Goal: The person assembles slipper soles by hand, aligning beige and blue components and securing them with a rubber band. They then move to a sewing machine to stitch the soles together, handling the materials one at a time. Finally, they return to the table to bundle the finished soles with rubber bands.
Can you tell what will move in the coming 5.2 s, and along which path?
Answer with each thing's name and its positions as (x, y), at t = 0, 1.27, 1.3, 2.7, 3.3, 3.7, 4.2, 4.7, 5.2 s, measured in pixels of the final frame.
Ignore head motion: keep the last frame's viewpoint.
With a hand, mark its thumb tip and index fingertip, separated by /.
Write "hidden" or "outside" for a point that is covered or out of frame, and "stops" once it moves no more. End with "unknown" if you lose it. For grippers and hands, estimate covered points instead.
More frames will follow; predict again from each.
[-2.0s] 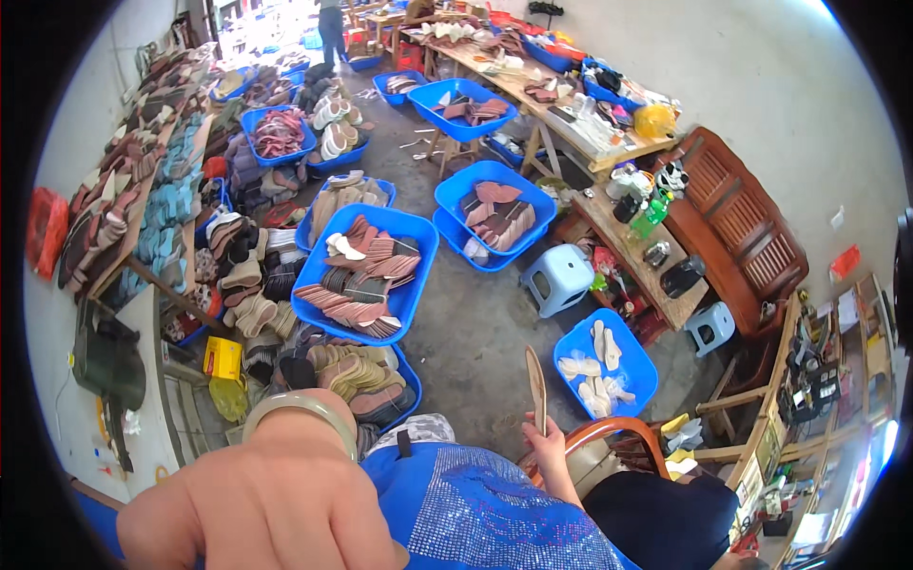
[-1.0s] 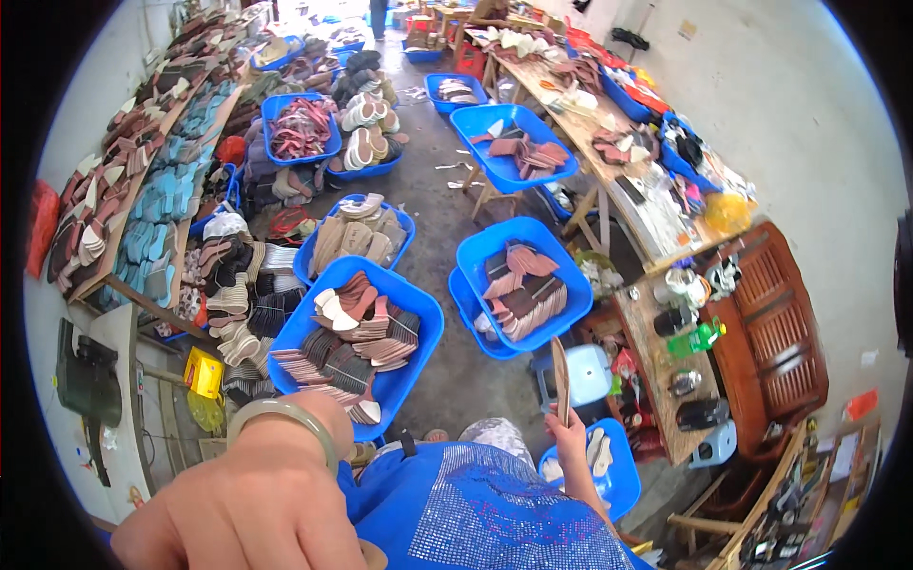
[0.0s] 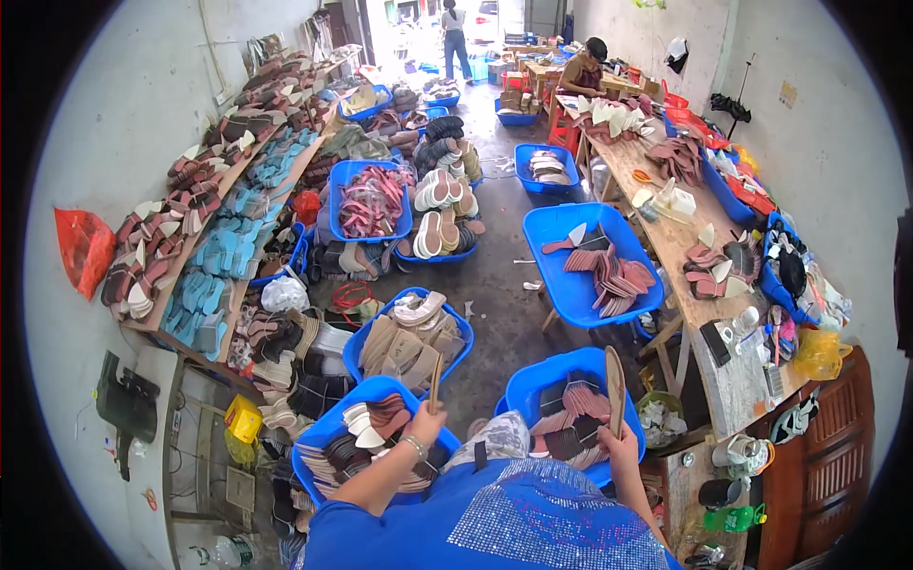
beige sole with blue insert: (615, 392) (495, 196) (498, 192) (476, 122) (508, 90) (482, 81) (472, 69) (482, 50) (481, 44)
pair of beige soles with gold lining: (435, 385) (409, 268) (412, 267) (456, 162) (442, 155) (445, 141) (453, 85) (438, 101) (423, 93)
left hand: (445, 413)/(441, 406) (413, 283)/(409, 282) (415, 280)/(411, 281) (461, 165)/(456, 173) (466, 156)/(459, 164) (449, 142)/(441, 148) (457, 88)/(457, 91) (443, 100)/(437, 104) (430, 93)/(427, 96)
right hand: (600, 430)/(603, 420) (501, 210)/(501, 212) (502, 206)/(502, 208) (481, 126)/(480, 131) (510, 93)/(509, 97) (489, 82)/(487, 86) (480, 70)/(477, 75) (483, 52)/(484, 53) (483, 45)/(485, 45)

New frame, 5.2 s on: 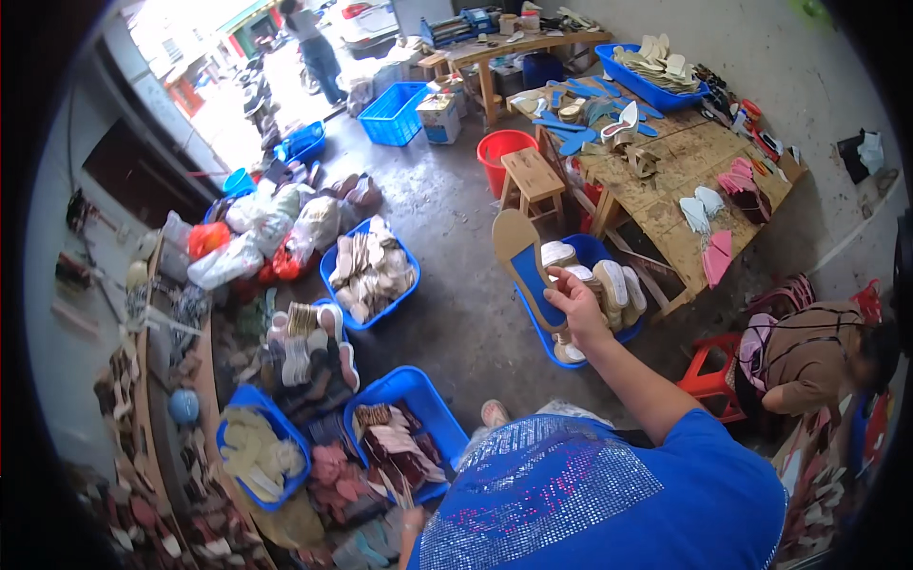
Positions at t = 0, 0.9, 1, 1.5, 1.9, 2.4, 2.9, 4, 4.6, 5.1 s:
beige sole with blue insert: (526, 268) (490, 132) (492, 125) (529, 113) (563, 100) (567, 112) (572, 114) (562, 115) stops
pair of beige soles with gold lining: (405, 493) (389, 259) (389, 229) (395, 147) (404, 173) (415, 153) (423, 147) (421, 150) (424, 147) (426, 143)
left hand: (428, 491)/(422, 496) (363, 309)/(360, 315) (365, 289)/(363, 296) (392, 155)/(388, 159) (399, 178)/(391, 182) (412, 156)/(406, 160) (419, 149)/(413, 154) (419, 152)/(414, 156) (422, 149)/(416, 153) (423, 144)/(418, 149)
right hand: (547, 292)/(547, 272) (485, 134)/(488, 128) (485, 126)/(489, 120) (511, 106)/(521, 110) (545, 94)/(550, 98) (553, 107)/(562, 110) stops

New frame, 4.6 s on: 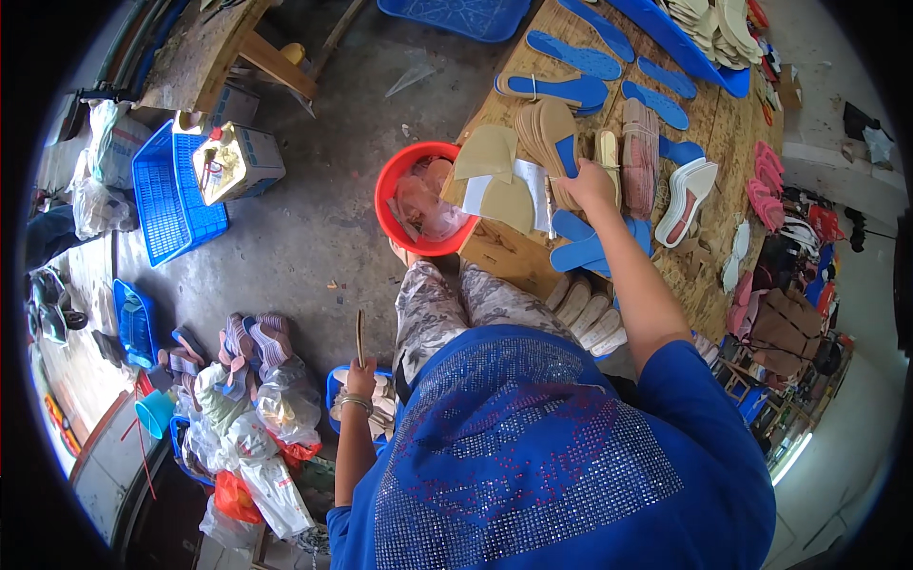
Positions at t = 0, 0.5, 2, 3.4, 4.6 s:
pair of beige soles with gold lining: (361, 339) (356, 335) (355, 331) (384, 291) (515, 211)
banded stack of beige and blue soles: (608, 161) (608, 161) (608, 161) (600, 175) (574, 191)
left hand: (373, 358)/(368, 362) (369, 354)/(364, 358) (367, 350)/(363, 354) (398, 302)/(405, 297) (556, 246)/(549, 211)
right hand: (561, 181)/(580, 165) (563, 182)/(581, 170) (559, 181)/(578, 171) (590, 170)/(617, 143) (601, 172)/(589, 171)

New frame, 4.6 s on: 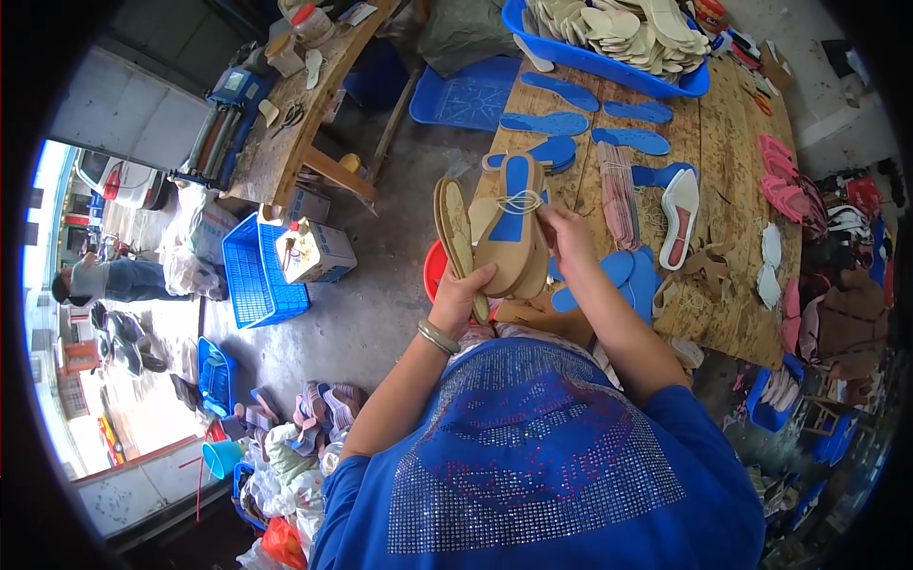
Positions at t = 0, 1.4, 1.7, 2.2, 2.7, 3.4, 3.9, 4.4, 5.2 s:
pair of beige soles with gold lining: (459, 245) (435, 257) (410, 249) (412, 221) (389, 219) (349, 233) (371, 247) hidden hidden
banded stack of beige and blue soles: (514, 225) (476, 294) (489, 232) (434, 215) (413, 223) (395, 247) (415, 273) (330, 271) (409, 284)
thin pale rubber band: (519, 202) (522, 265) hidden hidden hidden (404, 263) (411, 303) hidden hidden
left hand: (493, 265)/(493, 243) (431, 276)/(451, 269) (410, 250)/(428, 249) (430, 238)/(425, 211) (390, 243)/(422, 216) (391, 241)/(410, 227) (406, 274)/(427, 258) (310, 271)/(330, 251) (385, 292)/(435, 268)
right hand: (542, 207)/(534, 209) (538, 302)/(499, 263) (504, 264)/(498, 253) (428, 251)/(449, 224) (411, 249)/(435, 220) (427, 276)/(427, 239) (426, 301)/(432, 292) (442, 337)/(446, 329) (435, 167)/(426, 160)

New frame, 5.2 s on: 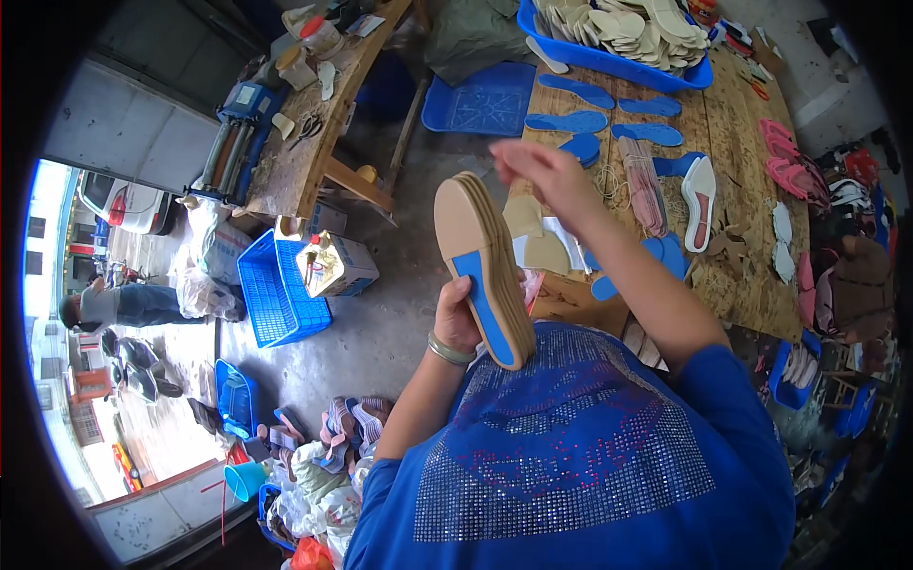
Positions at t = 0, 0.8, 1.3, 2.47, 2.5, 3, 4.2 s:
banded stack of beige and blue soles: (484, 271) (513, 276) (524, 261) (457, 210) (450, 213) (428, 239) (695, 241)
thin pale rubber band: hidden hidden hidden (519, 219) (527, 224) (476, 250) (657, 275)
left hand: (460, 279)/(502, 256) (455, 285)/(524, 272) (460, 274)/(534, 264) (395, 215)/(446, 197) (394, 214)/(439, 194) (445, 258)/(425, 238) (581, 222)/(588, 205)
right hand: (509, 155)/(493, 150) (447, 183)/(448, 199) (490, 151)/(471, 171) (561, 240)/(536, 249) (572, 244)/(536, 252) (499, 295)/(489, 242) (670, 272)/(671, 261)

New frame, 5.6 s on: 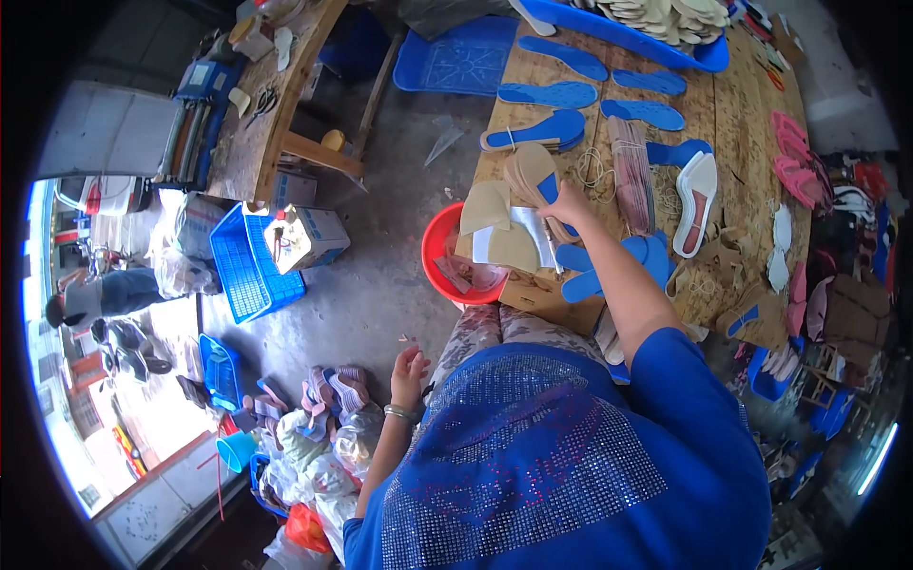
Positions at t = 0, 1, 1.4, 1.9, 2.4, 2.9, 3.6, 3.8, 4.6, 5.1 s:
stack of beige and blue soles: (541, 188) (536, 203) (426, 254) (404, 265) (419, 294) (409, 306) (329, 287) (387, 307) (423, 358) (426, 344)
thin pale rubber band: hidden (550, 252) (521, 276) (482, 307) (439, 341) (430, 350) hidden hidden hidden hidden
left hand: (419, 355)/(418, 348) (505, 253)/(485, 200) (421, 272)/(448, 227) (377, 263)/(426, 251) (382, 285)/(443, 267) (373, 298)/(427, 275) (310, 301)/(349, 271) (363, 327)/(397, 282) (413, 355)/(471, 304) (404, 353)/(462, 291)
right hand: (541, 213)/(561, 189) (552, 232)/(523, 213) (442, 298)/(469, 199) (451, 312)/(433, 265) (451, 342)/(443, 328) (442, 350)/(439, 334) (465, 320)/(460, 306) (442, 189)/(432, 184) (317, 339)/(346, 337) (331, 294)/(338, 288)

